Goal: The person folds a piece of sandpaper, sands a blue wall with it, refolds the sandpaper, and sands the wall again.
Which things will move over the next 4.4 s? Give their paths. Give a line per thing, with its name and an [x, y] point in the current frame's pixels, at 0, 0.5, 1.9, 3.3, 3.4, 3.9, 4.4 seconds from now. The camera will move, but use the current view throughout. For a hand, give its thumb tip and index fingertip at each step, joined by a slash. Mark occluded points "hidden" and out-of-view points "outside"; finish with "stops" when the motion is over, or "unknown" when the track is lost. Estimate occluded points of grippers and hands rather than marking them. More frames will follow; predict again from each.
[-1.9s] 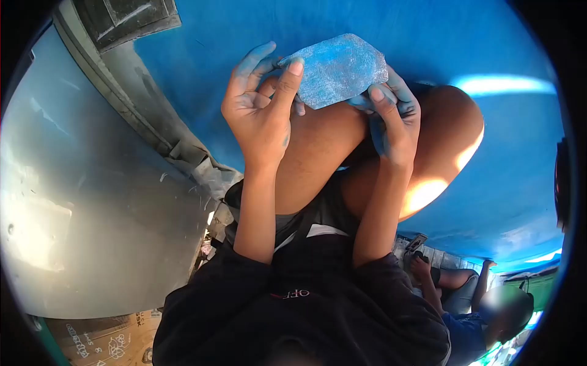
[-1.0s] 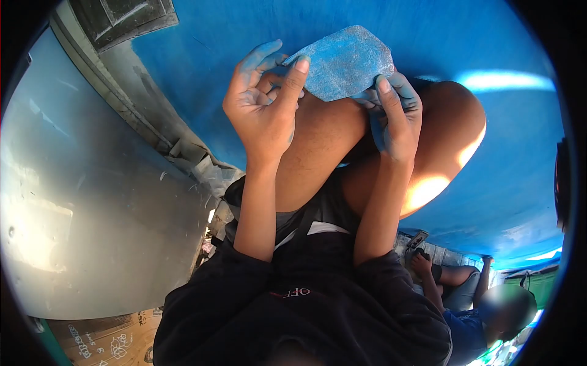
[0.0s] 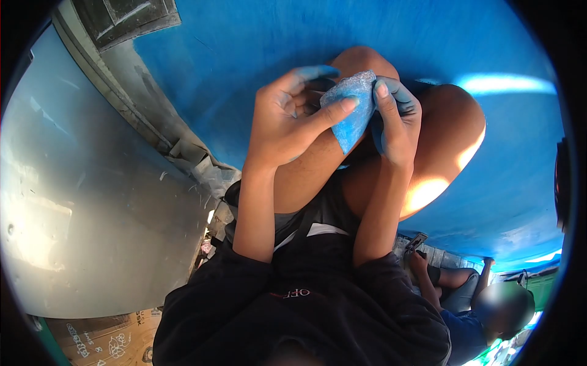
blue-dusted piece of sandpaper: [350, 108] [344, 108] [339, 105] [338, 97] [343, 99] [346, 101] [340, 93]
left hand: [352, 103]/[336, 70] [348, 100]/[342, 84] [346, 98]/[339, 81] [344, 88]/[338, 71] [347, 89]/[341, 71] [344, 86]/[337, 71] [335, 76]/[329, 65]
right hand: [374, 84]/[362, 82] [375, 78]/[361, 78] [356, 88]/[357, 77] [365, 76]/[365, 76] [374, 72]/[372, 72] [408, 74]/[382, 82] [406, 73]/[394, 78]

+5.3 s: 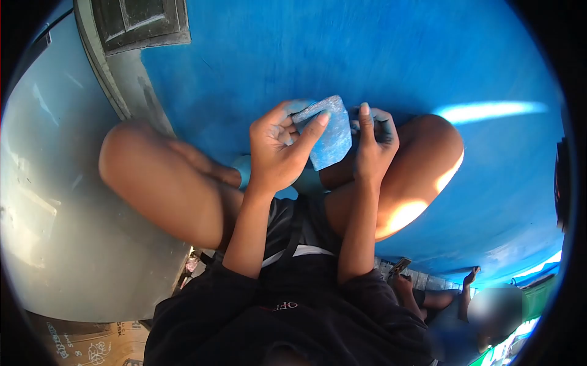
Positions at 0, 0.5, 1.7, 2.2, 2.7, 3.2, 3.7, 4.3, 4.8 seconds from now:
blue-dusted piece of sandpaper: [327, 131] [298, 136] outside outside outside [314, 11] outside outside outside
left hand: [324, 118]/[322, 106] [293, 122]/[293, 113] [341, 213]/[337, 198] [330, 204]/[323, 193] stops
right hand: [364, 107]/[361, 111] [336, 107]/[333, 103] outside outside [335, 6]/outside [331, 27]/[302, 15] outside outside outside

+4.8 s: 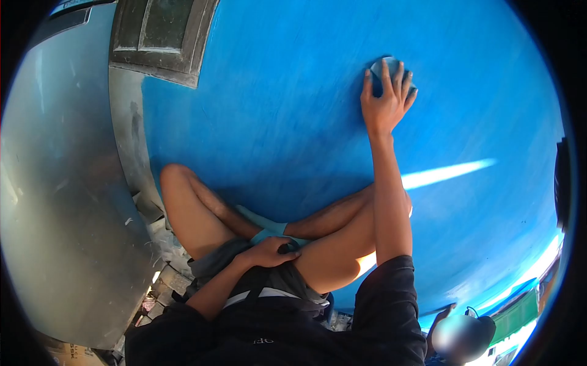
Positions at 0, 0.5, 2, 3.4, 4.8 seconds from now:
blue-dusted piece of sandpaper: [390, 73] [393, 75] [348, 74] [403, 123] [359, 90]
right hand: [372, 73]/[382, 61] [378, 82]/[381, 62] [338, 88]/[331, 66] [397, 135]/[388, 117] [358, 102]/[348, 82]

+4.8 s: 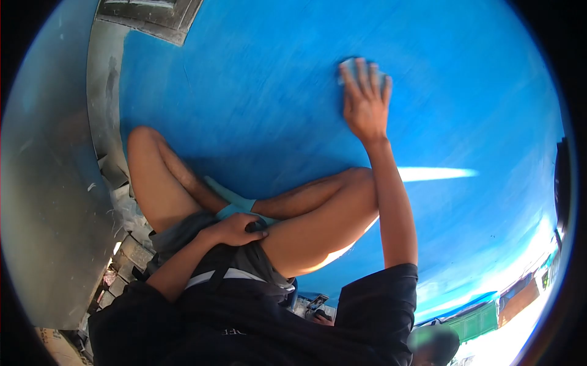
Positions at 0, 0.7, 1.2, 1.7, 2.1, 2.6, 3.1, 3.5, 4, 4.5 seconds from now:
blue-dusted piece of sandpaper: [359, 74] [345, 73] [367, 67] [366, 72] [360, 76] [357, 67] [372, 74] [396, 74] [378, 71] [340, 70]
right hand: [355, 86]/[349, 63] [336, 90]/[326, 67] [351, 80]/[347, 57] [359, 83]/[358, 60] [349, 89]/[344, 66] [351, 76]/[347, 54] [362, 88]/[360, 63] [384, 78]/[389, 58] [365, 80]/[367, 57] [336, 85]/[322, 64]

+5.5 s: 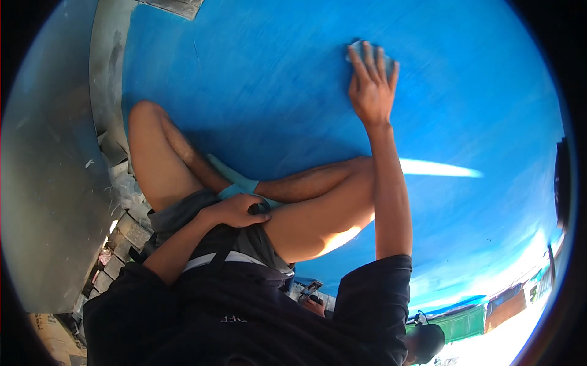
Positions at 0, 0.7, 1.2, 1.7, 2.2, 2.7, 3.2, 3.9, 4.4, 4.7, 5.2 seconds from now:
blue-dusted piece of sandpaper: [370, 57] [388, 56] [365, 59] [371, 59] [366, 61] [396, 61] [366, 61] [378, 60] [380, 60] [381, 60] [398, 66]
right hand: [357, 71]/[349, 48] [377, 66]/[377, 44] [363, 72]/[357, 48] [362, 71]/[354, 49] [358, 74]/[349, 52] [379, 74]/[376, 50] [360, 79]/[349, 54] [369, 79]/[363, 52] [370, 78]/[364, 54] [373, 79]/[367, 53] [385, 80]/[384, 53]

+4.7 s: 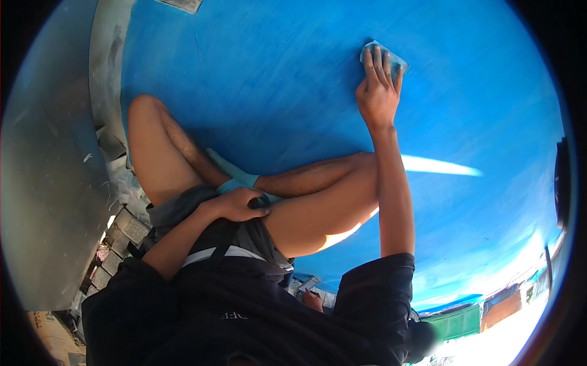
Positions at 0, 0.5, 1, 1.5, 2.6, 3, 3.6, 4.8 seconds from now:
blue-dusted piece of sandpaper: [383, 58] [400, 64] [408, 65] [398, 56] [385, 51] [381, 52] [399, 56] [391, 56]
right hand: [374, 76]/[370, 50] [387, 77]/[387, 51] [393, 75]/[397, 49] [384, 73]/[382, 46] [373, 70]/[367, 44] [372, 71]/[365, 44] [384, 71]/[385, 44] [380, 75]/[376, 48]

